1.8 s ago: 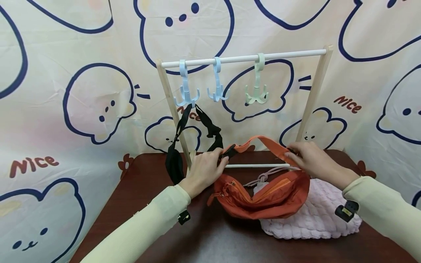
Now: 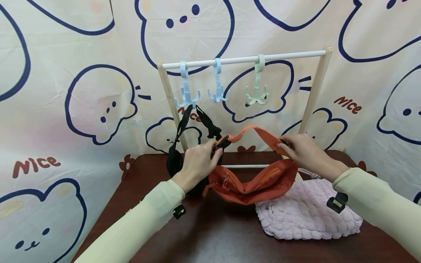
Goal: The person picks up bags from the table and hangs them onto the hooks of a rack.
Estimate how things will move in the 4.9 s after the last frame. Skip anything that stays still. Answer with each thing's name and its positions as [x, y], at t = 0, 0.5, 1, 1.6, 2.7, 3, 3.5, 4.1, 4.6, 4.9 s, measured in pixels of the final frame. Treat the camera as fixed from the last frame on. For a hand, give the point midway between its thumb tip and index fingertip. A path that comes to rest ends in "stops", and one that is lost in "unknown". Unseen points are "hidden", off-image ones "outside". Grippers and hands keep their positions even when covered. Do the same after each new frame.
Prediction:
orange waist bag: [253, 186] [250, 183] [248, 181] [243, 178] [238, 172] [235, 170] [233, 168] [230, 165] [227, 163] [225, 161]
left hand: [215, 149] [213, 144] [211, 142] [207, 137] [202, 129] [200, 127] [198, 123] [196, 117] [192, 117] [191, 115]
right hand: [273, 146] [270, 141] [267, 139] [262, 135] [254, 127] [252, 124] [251, 123] [248, 120] [243, 115] [242, 114]

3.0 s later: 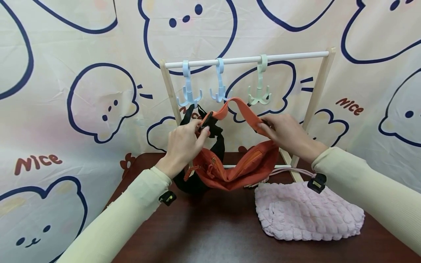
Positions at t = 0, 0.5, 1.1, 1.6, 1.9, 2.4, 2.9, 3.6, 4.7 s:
orange waist bag: [237, 170] [235, 168] [231, 165] [228, 162] [226, 161] [224, 160] [221, 160] stops
left hand: [202, 127] [200, 123] [198, 117] [194, 116] [193, 114] [191, 113] stops
right hand: [254, 124] [253, 123] [250, 120] [245, 115] [244, 114] [242, 114] [239, 115] [237, 115] [237, 117]

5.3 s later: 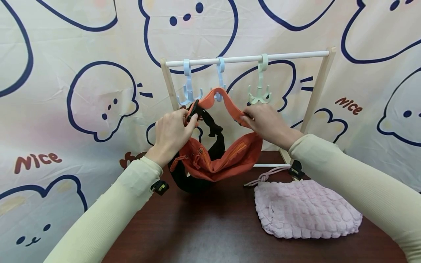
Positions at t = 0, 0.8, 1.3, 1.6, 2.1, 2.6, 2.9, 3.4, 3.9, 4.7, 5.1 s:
left hand: [190, 115] [191, 117] [191, 118] [192, 118] [193, 121] [196, 124] [198, 126] [201, 126] [203, 126] [205, 129] [206, 130]
right hand: [236, 119] [237, 121] [238, 122] [237, 123] [238, 124] [238, 126] [237, 126] [236, 127] [234, 128] stops

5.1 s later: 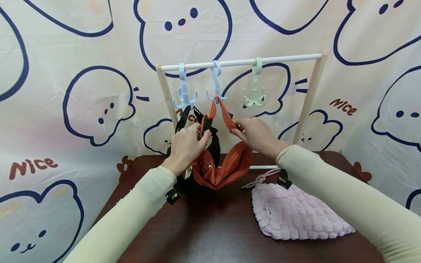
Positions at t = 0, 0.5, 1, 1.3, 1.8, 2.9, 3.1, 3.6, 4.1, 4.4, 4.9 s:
orange waist bag: [222, 168] [222, 167] [223, 166] [223, 166] [224, 162] [226, 157] [226, 157] [226, 154] stops
left hand: [202, 133] [202, 132] [203, 132] [202, 133] [203, 134] [205, 137] [206, 139] [206, 141] [209, 145] [212, 148] [218, 155]
right hand: [227, 130] [228, 129] [229, 128] [230, 127] [230, 126] [234, 128] [235, 129] [238, 136] [241, 143] [242, 146] [249, 150]

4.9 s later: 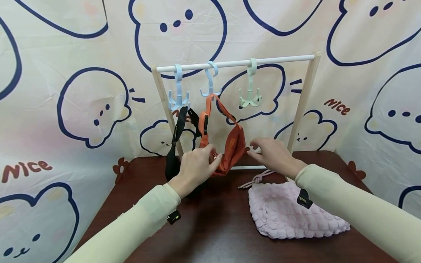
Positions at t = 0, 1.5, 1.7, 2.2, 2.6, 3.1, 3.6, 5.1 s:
left hand: [214, 156] [218, 172] [219, 173] [222, 177] [222, 179] [227, 180] [233, 180] [255, 182]
right hand: [244, 150] [255, 161] [257, 161] [263, 163] [268, 167] [276, 170] [288, 167] [303, 176]

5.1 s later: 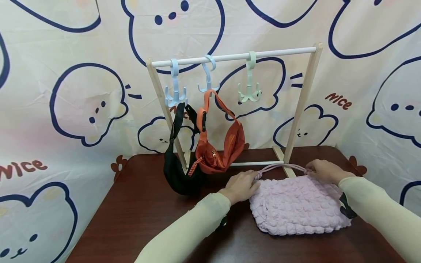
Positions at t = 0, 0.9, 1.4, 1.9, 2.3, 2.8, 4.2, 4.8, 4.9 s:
pink quilted handbag: [299, 205] [300, 208] [304, 217] [299, 229] [292, 232] [279, 231] [260, 228] stops
left hand: [255, 179] [263, 179] [263, 183] [256, 191] [249, 195] [238, 196] [218, 198] stops
right hand: [304, 172] [305, 174] [308, 181] [305, 192] [298, 195] [285, 195] [270, 194] stops

